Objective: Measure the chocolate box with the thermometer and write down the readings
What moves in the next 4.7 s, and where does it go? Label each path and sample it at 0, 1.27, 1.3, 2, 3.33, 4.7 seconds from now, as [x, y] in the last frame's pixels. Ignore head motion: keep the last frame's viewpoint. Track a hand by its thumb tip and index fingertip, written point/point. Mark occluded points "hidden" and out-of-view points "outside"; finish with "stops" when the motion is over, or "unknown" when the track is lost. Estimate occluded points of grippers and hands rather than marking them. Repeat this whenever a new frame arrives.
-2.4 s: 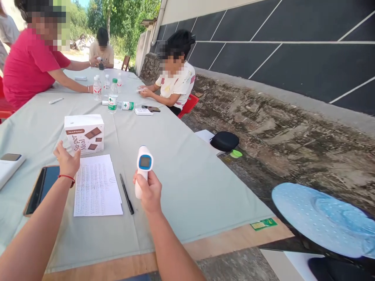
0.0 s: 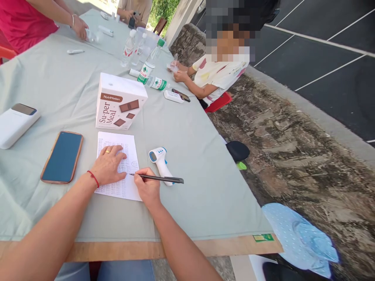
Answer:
black pen: [157, 178] [155, 178] [155, 178] [155, 179] [155, 178] [150, 174]
right hand: [135, 175]/[136, 176] [134, 176]/[134, 179] [134, 176]/[134, 178] [135, 176]/[135, 178] [137, 176]/[136, 178] [143, 170]/[137, 161]

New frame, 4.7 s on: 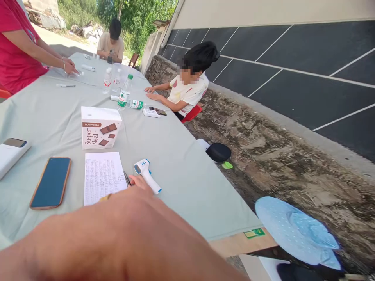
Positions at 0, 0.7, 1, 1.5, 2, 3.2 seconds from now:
white chocolate box: [100, 130] [100, 130] [108, 126] [109, 167] [105, 169] [105, 168]
white and blue infrared thermometer: [146, 173] [144, 170] [145, 172] [144, 184] [124, 182] [121, 181]
right hand: [132, 185]/[126, 177] [141, 180]/[149, 170] [143, 179]/[145, 172] [135, 195]/[132, 199] [120, 188]/[119, 197] [115, 185]/[115, 193]

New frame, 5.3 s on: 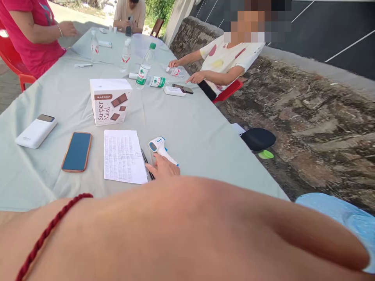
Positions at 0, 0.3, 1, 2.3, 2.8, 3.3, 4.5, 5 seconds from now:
black pen: [147, 164] [151, 165] [163, 168] [156, 168] stops

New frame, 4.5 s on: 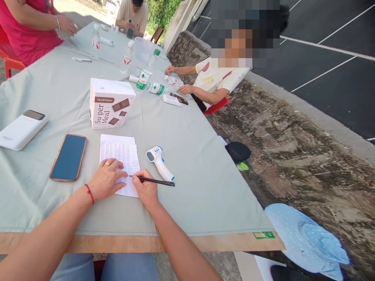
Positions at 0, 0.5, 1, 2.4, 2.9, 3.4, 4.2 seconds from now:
black pen: [152, 180] [153, 180] [153, 180] [154, 181] [154, 181] [160, 182] [131, 187]
right hand: [134, 176]/[135, 179] [134, 177]/[135, 180] [135, 176]/[136, 180] [136, 177]/[137, 180] [136, 176]/[137, 179] [140, 173]/[140, 176] [154, 165]/[159, 155]

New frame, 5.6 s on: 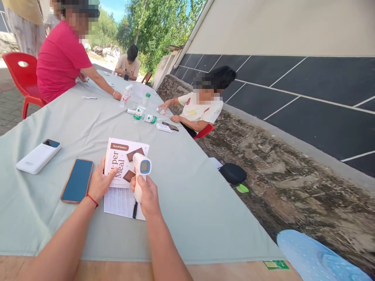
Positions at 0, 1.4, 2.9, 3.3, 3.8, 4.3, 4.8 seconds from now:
white chocolate box: [125, 162] [126, 164] [123, 136] stops
white and blue infrared thermometer: [141, 172] [141, 175] [175, 186] [165, 185] [160, 182] [161, 185] [161, 185]
left hand: [117, 167]/[113, 158] [118, 170]/[113, 162] [116, 148]/[107, 138] [125, 183]/[126, 181] [126, 189]/[126, 185] [128, 196]/[128, 188] [129, 200]/[128, 188]
right hand: [138, 175]/[133, 181] [138, 178]/[132, 174] [168, 190]/[163, 192] [160, 188]/[157, 190] [157, 189]/[162, 183] [147, 193]/[135, 189] [151, 204]/[142, 199]

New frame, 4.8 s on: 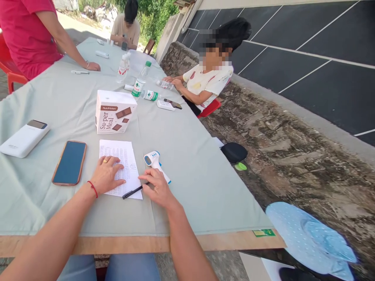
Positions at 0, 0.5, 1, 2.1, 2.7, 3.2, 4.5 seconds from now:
black pen: [136, 190] [165, 180] [154, 178] [150, 180] stops
right hand: [146, 183]/[137, 179] [151, 178]/[151, 179] [135, 177]/[136, 177] [133, 179]/[133, 181] stops

